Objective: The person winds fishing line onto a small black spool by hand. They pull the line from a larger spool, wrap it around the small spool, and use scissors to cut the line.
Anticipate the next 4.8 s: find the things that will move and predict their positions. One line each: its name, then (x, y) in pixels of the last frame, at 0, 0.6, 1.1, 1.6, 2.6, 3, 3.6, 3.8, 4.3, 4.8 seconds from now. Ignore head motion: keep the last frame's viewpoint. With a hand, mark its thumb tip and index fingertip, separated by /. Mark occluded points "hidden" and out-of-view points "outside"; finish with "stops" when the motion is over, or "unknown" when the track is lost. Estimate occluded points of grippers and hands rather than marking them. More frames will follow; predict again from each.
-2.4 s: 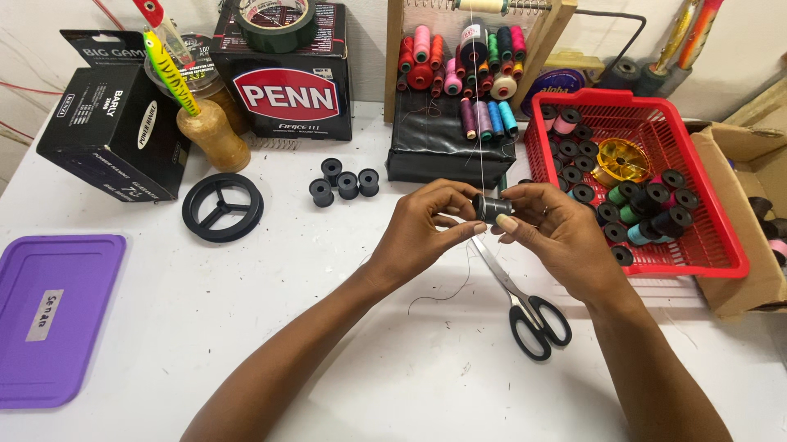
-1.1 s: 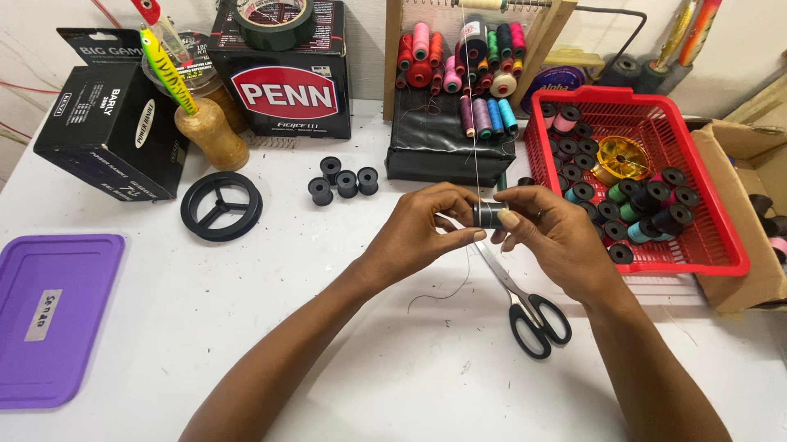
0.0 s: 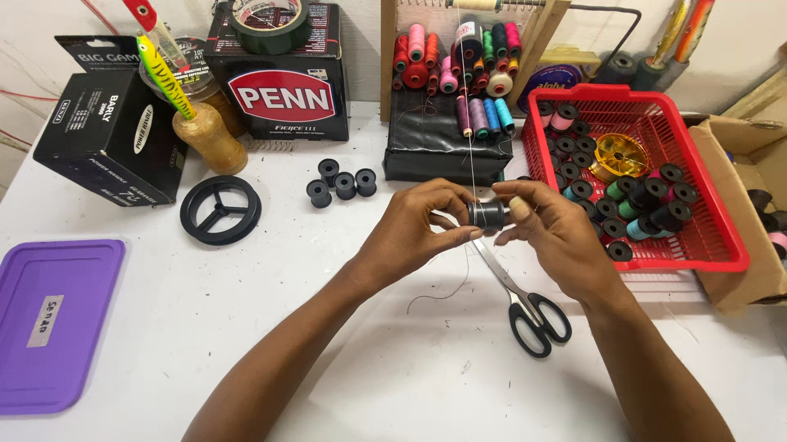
small black spool: (487, 215) (484, 216) (485, 218) (483, 217) (458, 222) stops
left hand: (478, 232)/(468, 224) (478, 238)/(466, 229) (475, 237)/(465, 228) (474, 235)/(463, 226) (456, 235)/(447, 205) (456, 240)/(448, 209) (452, 234)/(441, 202) (453, 236)/(445, 209) (457, 239)/(446, 210) (453, 237)/(442, 215)
right hand: (512, 207)/(495, 190) (504, 220)/(494, 196) (502, 215)/(492, 196) (498, 214)/(491, 194) (477, 208)/(465, 202) (473, 210)/(463, 207) (469, 221)/(465, 208) (474, 213)/(463, 207) (438, 195)/(436, 195) (442, 195)/(444, 197)

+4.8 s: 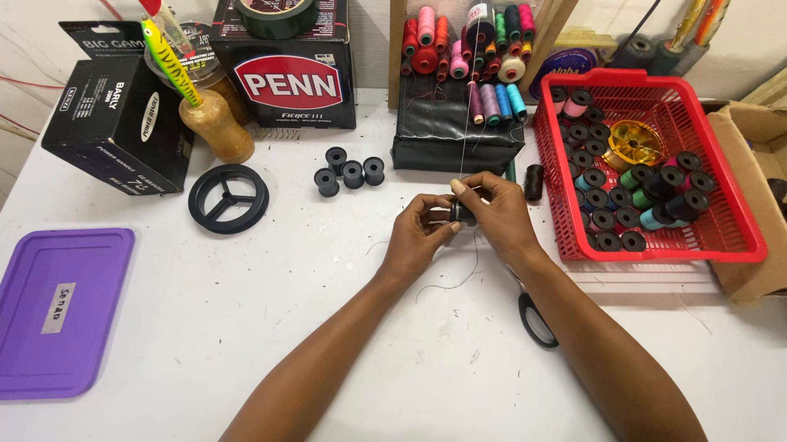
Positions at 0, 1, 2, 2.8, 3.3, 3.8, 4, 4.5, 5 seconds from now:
left hand: (463, 227)/(451, 205) (466, 225)/(453, 197) (464, 227)/(454, 197) (468, 227)/(449, 189) (466, 225)/(451, 190) (464, 225)/(451, 190) (465, 226)/(445, 184) (466, 226)/(452, 191) (465, 226)/(449, 192)

